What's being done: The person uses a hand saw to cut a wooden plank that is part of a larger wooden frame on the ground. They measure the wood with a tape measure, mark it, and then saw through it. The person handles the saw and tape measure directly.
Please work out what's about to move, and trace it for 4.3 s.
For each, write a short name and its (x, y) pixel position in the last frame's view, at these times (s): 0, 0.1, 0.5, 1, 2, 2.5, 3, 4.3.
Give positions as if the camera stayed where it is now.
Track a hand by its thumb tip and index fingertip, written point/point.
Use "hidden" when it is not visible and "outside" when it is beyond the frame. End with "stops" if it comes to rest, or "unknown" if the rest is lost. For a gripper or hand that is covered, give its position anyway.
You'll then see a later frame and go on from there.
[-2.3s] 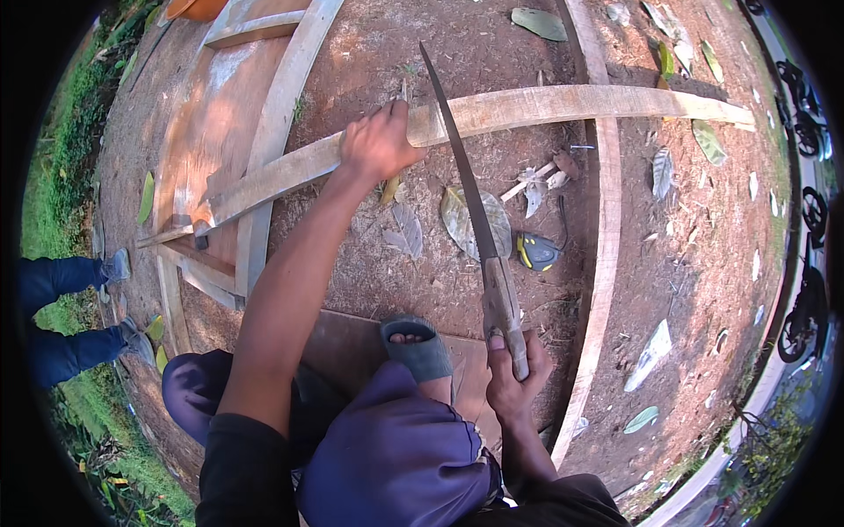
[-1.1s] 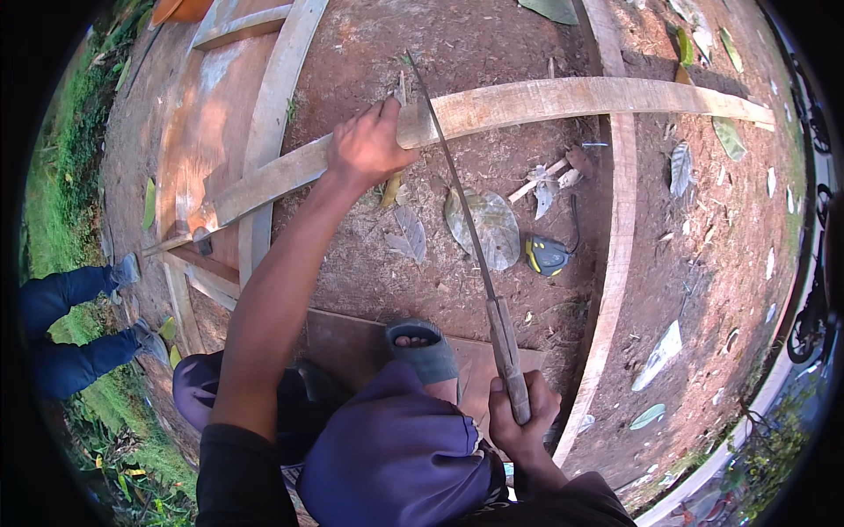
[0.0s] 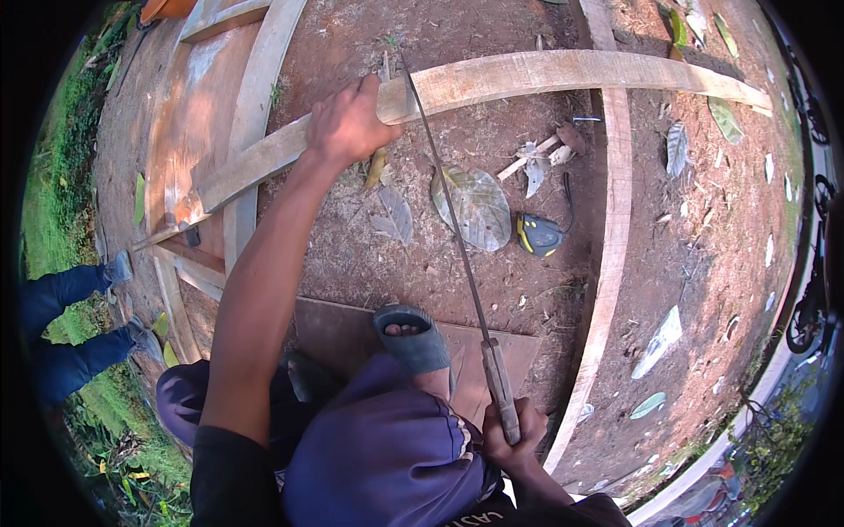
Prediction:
hand saw with wooden handle: (477, 303) (458, 251) (466, 253) (449, 187) (427, 115) (428, 113) (432, 121) (446, 195)
right hand: (489, 406)/(501, 418) (476, 360)/(488, 375) (481, 362)/(491, 377) (464, 293)/(473, 298) (440, 199)/(449, 206) (435, 199)/(444, 215) (446, 220)/(453, 226) (456, 296)/(467, 301)

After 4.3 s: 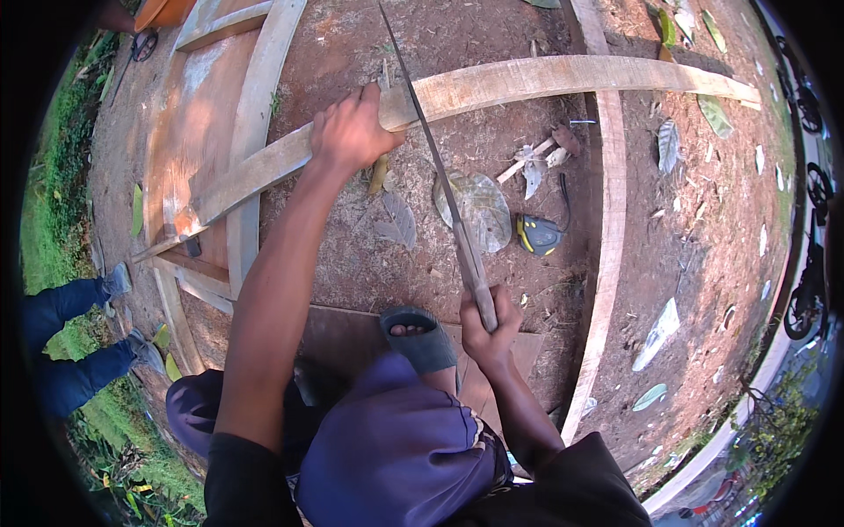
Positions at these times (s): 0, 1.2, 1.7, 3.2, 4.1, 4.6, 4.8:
hand saw with wooden handle: (450, 200) (471, 266) (471, 267) (457, 238) (435, 118) (430, 113) (464, 249)
left hand: (394, 134)/(368, 98) (397, 142)/(367, 103) (398, 143)/(367, 104) (394, 137)/(365, 103) (410, 140)/(382, 97) (405, 134)/(377, 95) (395, 136)/(363, 98)
right hand: (463, 298)/(473, 303) (484, 368)/(492, 371) (488, 353)/(497, 367) (475, 329)/(482, 335) (451, 195)/(462, 216) (448, 201)/(456, 216) (482, 340)/(490, 350)

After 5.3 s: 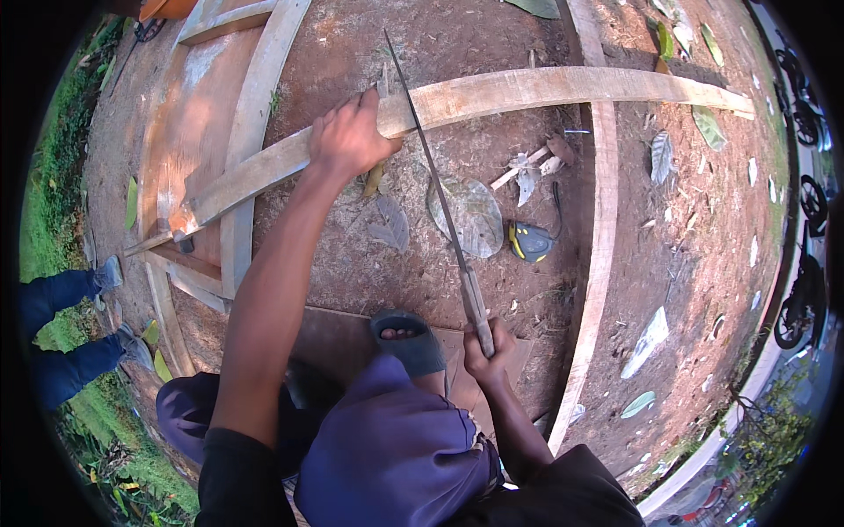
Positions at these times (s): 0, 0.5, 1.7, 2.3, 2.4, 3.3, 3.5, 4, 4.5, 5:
hand saw with wooden handle: (452, 237) (450, 228) (423, 119) (415, 86) (418, 95) (441, 185) (441, 151) (449, 204) (462, 235) (460, 245)
long wooden plank: (481, 94) (482, 95) (482, 97) (482, 76) (482, 68) stops
left hand: (392, 143)/(366, 107) (395, 141)/(368, 103) (385, 133)/(382, 92) (384, 124)/(375, 81) (386, 112)/(373, 78) (384, 113)/(369, 85) stops
right hand: (468, 324)/(478, 339) (464, 316)/(473, 325) (438, 204)/(442, 211) (437, 170)/(442, 189) (436, 193)/(442, 204) (457, 297)/(467, 314) (458, 257)/(470, 271) (464, 318)/(475, 329) (473, 342)/(482, 344) (473, 361)/(482, 364)

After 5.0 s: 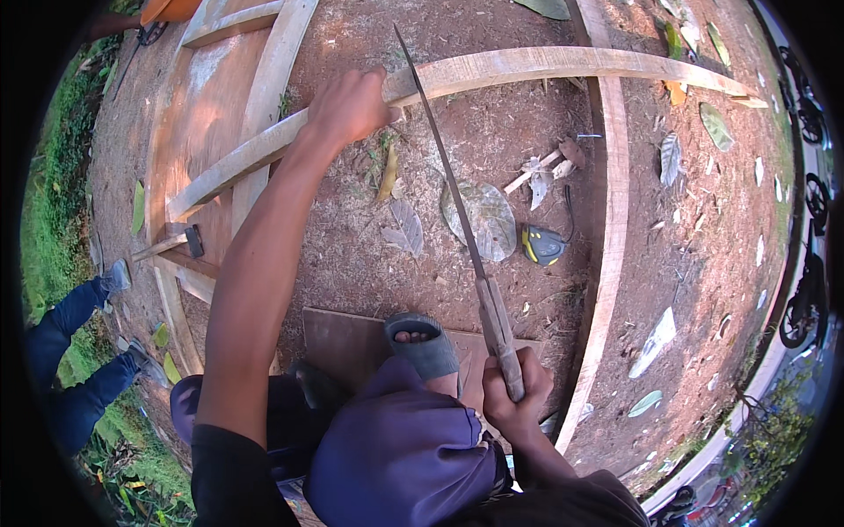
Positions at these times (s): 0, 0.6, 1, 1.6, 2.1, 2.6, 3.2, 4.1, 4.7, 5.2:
hand saw with wooden handle: (472, 250) (464, 237) (472, 275) (473, 270) (474, 277) (473, 264) (476, 260) (419, 97) (477, 136) (442, 170)
left hand: (392, 114)/(376, 88) (389, 112)/(372, 85) (391, 115)/(373, 86) (390, 114)/(373, 89) (391, 114)/(371, 89) (389, 118)/(373, 89) (395, 118)/(375, 95) (403, 114)/(373, 89) (408, 79)/(368, 84) (411, 82)/(365, 91)
right hand: (486, 365)/(495, 368) (476, 333)/(484, 337) (488, 382)/(498, 396) (487, 376)/(497, 383) (484, 372)/(490, 373) (490, 367)/(501, 382) (483, 349)/(491, 356) (446, 191)/(454, 204) (486, 239)/(494, 251) (461, 269)/(471, 281)

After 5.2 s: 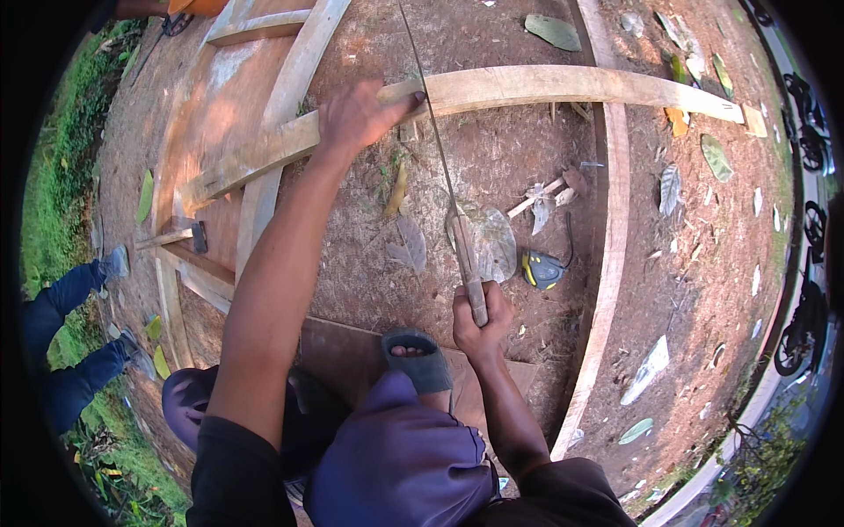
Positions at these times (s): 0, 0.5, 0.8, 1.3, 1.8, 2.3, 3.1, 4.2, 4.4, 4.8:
hand saw with wooden handle: (450, 191) (449, 166) (446, 170) (440, 124) (435, 112) (443, 144) (442, 117) (453, 202) (438, 130) (434, 118)
left hand: (426, 103)/(380, 107) (428, 115)/(382, 104) (425, 116)/(381, 100) (428, 119)/(383, 103) (403, 129)/(374, 81) (399, 125)/(373, 81) (397, 122)/(381, 98) (392, 125)/(373, 97) (393, 121)/(376, 98) (396, 122)/(380, 97)
right hand: (462, 287)/(471, 299) (458, 252)/(465, 264) (452, 245)/(460, 258) (450, 219)/(459, 233) (442, 202)/(449, 211) (451, 245)/(456, 256) (452, 231)/(457, 239) (459, 290)/(468, 297) (447, 244)/(455, 252) (448, 228)/(457, 238)

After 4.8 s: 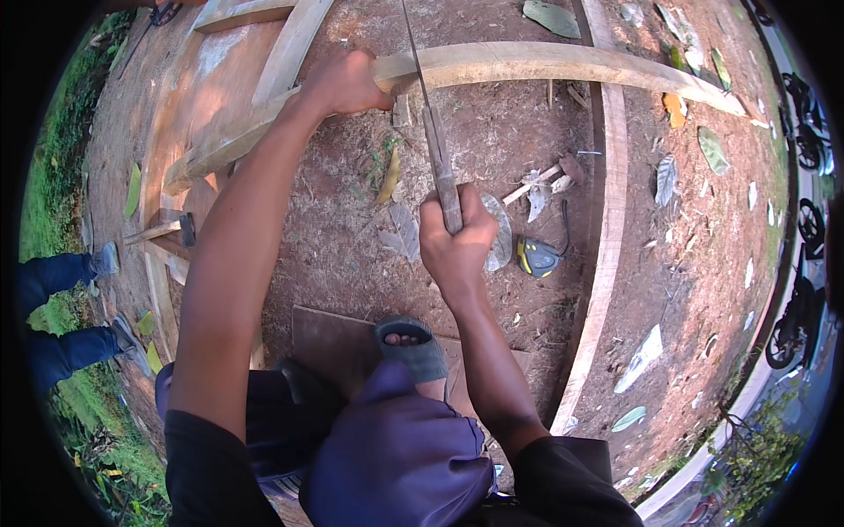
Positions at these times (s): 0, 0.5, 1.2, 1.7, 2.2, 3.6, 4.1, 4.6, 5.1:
hand saw with wooden handle: (426, 103) (440, 171) (424, 95) (433, 105) (607, 226) (340, 216) stops
long wooden plank: (488, 61) (480, 62) (491, 59) (497, 68) (507, 93) (577, 105) stops
short sawn piece of wood: hidden hidden hidden hidden hidden (214, 336) (246, 351) (234, 359) (201, 428)
yellow and black tape measure: (537, 257) (537, 257) (537, 257) (537, 257) (537, 257) (537, 257) (529, 250) (500, 249) (336, 290)
left hand: (386, 107)/(368, 82) (379, 109)/(363, 87) (386, 104)/(365, 82) (379, 112)/(360, 68) (367, 153)/(351, 124) (272, 360)/(264, 334) (284, 365)/(277, 340) (279, 380)/(270, 354) (228, 425)/(194, 434)
right hand: (440, 216)/(450, 226) (450, 282)/(458, 286) (433, 206)/(443, 214) (448, 226)/(458, 239) (556, 338)/(556, 351) (401, 302)/(406, 282) (519, 264)/(546, 233) (494, 260)/(499, 226) (344, 305)/(333, 264)

